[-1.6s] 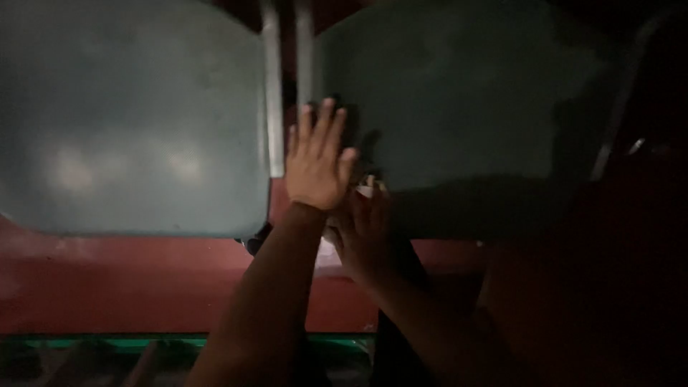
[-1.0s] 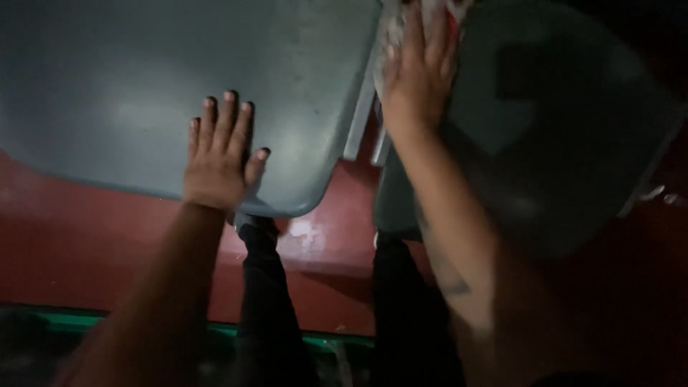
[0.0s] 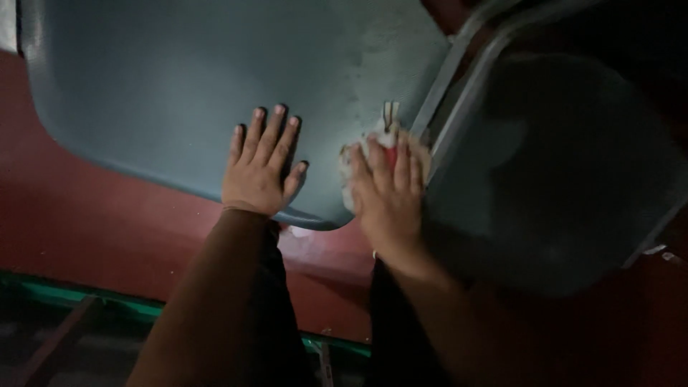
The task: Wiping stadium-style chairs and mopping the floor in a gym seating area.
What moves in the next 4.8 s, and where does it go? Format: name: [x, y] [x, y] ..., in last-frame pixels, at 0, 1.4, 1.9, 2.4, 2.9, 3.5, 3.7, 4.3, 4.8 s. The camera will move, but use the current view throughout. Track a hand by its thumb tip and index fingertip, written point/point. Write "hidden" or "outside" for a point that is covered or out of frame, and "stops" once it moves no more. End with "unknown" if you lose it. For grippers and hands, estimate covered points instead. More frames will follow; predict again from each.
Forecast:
white and beige cleaning cloth: [385, 159] [311, 19] [416, 197] [458, 128] [472, 130] [407, 194] [450, 96] [391, 155] [380, 127]
left hand: [301, 164]/[293, 118] [324, 194]/[311, 162] [361, 203]/[356, 165] [336, 154]/[342, 101] [342, 142]/[347, 87] [328, 150]/[323, 91] [336, 146]/[333, 87] [331, 142]/[336, 96] [327, 160]/[334, 119]
right hand: [352, 186]/[354, 148] [286, 54]/[265, 1] [378, 220]/[385, 199] [419, 146]/[445, 100] [433, 134]/[456, 105] [380, 220]/[384, 194] [412, 118]/[434, 71] [359, 183]/[350, 168] [350, 146]/[353, 110]

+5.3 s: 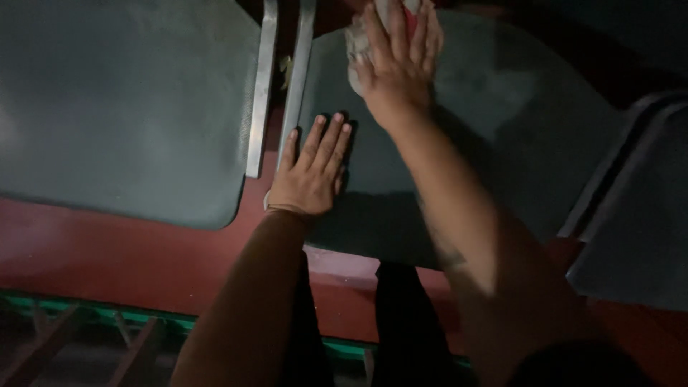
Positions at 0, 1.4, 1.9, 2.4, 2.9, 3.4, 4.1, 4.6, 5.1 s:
white and beige cleaning cloth: [393, 38] [477, 287] [467, 255] [480, 203] [589, 80] [640, 260] [648, 216] [548, 184] [479, 173]
left hand: [338, 172]/[346, 128] [363, 245]/[384, 183] [331, 260]/[360, 191] [337, 251]/[365, 196] [555, 115]/[576, 12] [492, 145]/[568, 24] [509, 108]/[541, 20] [514, 110]/[524, 17] [504, 91]/outside
right hand: [361, 61]/[369, 12] [494, 291]/[493, 294] [434, 268]/[448, 240] [467, 213]/[481, 185] [500, 91]/[547, 37] [588, 262]/[624, 225] [570, 226]/[589, 191] [532, 196]/[519, 166] [487, 217]/[475, 182]

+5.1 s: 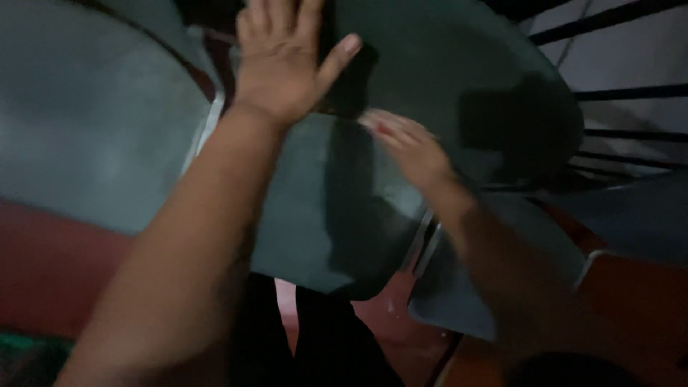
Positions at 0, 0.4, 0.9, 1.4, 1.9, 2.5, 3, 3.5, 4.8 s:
white and beige cleaning cloth: [385, 127] [420, 103] [440, 167] [459, 334] outside outside [282, 330] [324, 269] [290, 135]
left hand: [353, 43]/outside [403, 61]/outside [348, 231]/[322, 167] outside/[299, 384] outside outside/[239, 372] [167, 306]/[179, 238] [219, 169]/[223, 106] [236, 165]/[233, 85]
right hand: [402, 161]/[385, 135] [373, 119]/[376, 98] [464, 174]/[452, 156] [465, 347]/[453, 321] outside/[410, 383] outside [290, 354]/[313, 304] [327, 288]/[337, 260] [285, 140]/[311, 128]

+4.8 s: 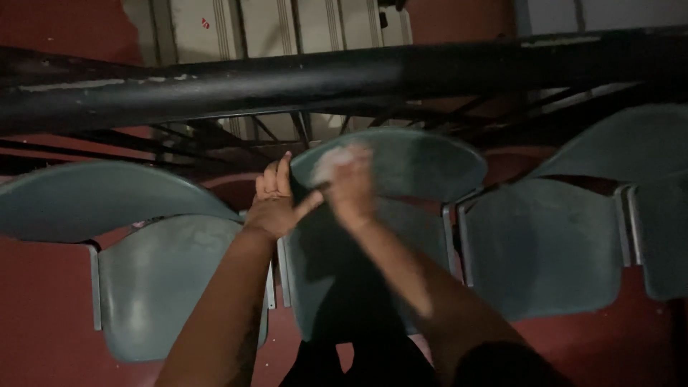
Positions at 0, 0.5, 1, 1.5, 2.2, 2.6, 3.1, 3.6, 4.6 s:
white and beige cleaning cloth: [340, 163] [394, 165] [323, 191] [328, 195] [372, 174] [413, 170] [453, 161] [354, 240] [334, 236]
left hand: [319, 204]/[287, 153] [311, 209]/[284, 148] [312, 188]/[286, 146] [311, 190]/[281, 146] [310, 194]/[280, 147] [308, 194]/[274, 147] [308, 203]/[270, 152] [313, 242]/[297, 188] [291, 241]/[265, 188]
right hand: [340, 169]/[351, 150] [373, 174]/[392, 153] [323, 183]/[302, 177] [338, 194]/[323, 191] [385, 187]/[372, 173] [419, 180]/[430, 157] [427, 201]/[419, 188] [377, 252]/[365, 230] [357, 219]/[374, 175]

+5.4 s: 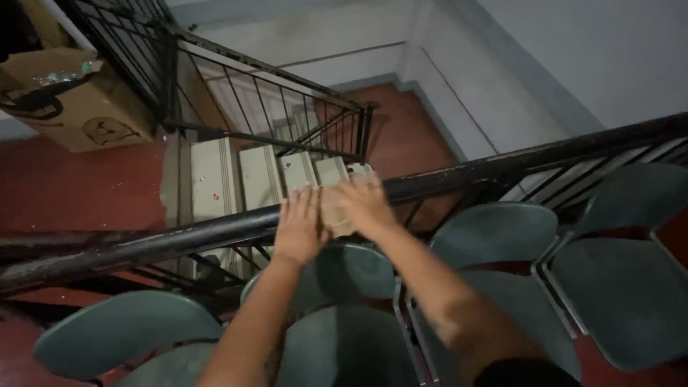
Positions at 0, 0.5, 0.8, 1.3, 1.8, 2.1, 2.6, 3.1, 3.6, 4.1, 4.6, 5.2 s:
white and beige cleaning cloth: [339, 211] [378, 196] [385, 199] [407, 194] [346, 203] [362, 203] [283, 221] [356, 194] [277, 220] [307, 215] [348, 209] [160, 253]
left hand: [327, 232]/[312, 188] [361, 231]/[348, 184] [324, 225]/[303, 189] [315, 226]/[296, 199] [294, 234]/[281, 196] [253, 248]/[226, 217] [262, 239]/[243, 209] [278, 239]/[255, 202] [263, 246]/[248, 205] [260, 250]/[239, 205] [299, 253]/[279, 205] [139, 287]/[104, 252]
right hand: [347, 206]/[335, 189] [357, 196]/[357, 189] [388, 191]/[388, 174] [407, 180]/[410, 174] [336, 200]/[333, 195] [346, 197]/[345, 189] [280, 225]/[275, 205] [343, 186]/[351, 182] [261, 219]/[258, 205] [293, 220]/[294, 198] [335, 200]/[340, 192] [130, 253]/[138, 244]

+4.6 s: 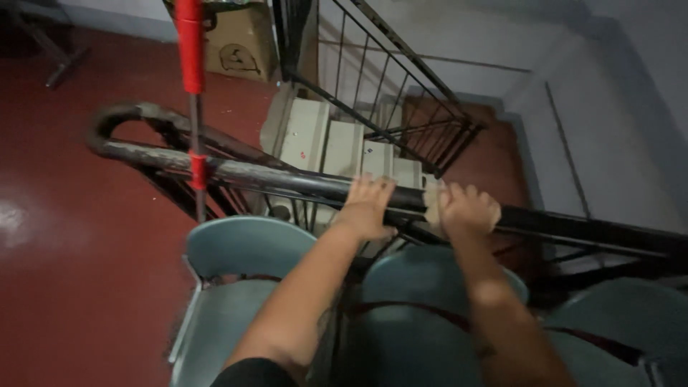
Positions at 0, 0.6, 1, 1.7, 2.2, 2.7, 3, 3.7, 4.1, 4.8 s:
white and beige cleaning cloth: [454, 209] [265, 181] [293, 181] [200, 178] [164, 162] [146, 127] [150, 128] [71, 121] [71, 121] hidden
red-handled mop: [198, 172] [198, 172] [161, 165] [95, 158] [101, 154] [98, 153] [105, 156] [110, 215] [172, 274] outside
left hand: [391, 232]/[389, 178] [239, 205]/[223, 162] [188, 167]/[167, 152] [122, 167]/[105, 158] [125, 165]/[107, 160] [123, 163]/[106, 157] [128, 167]/[112, 161] [162, 230]/[151, 215] [202, 279]/[203, 268] [189, 355]/[188, 346]
right hand: [443, 194]/[451, 188] [241, 171]/[248, 164] [275, 184]/[282, 165] [189, 187]/[175, 159] [137, 168]/[132, 152] [139, 136]/[126, 96] [128, 138]/[135, 114] [95, 198]/[101, 192] [143, 276]/[150, 276] outside

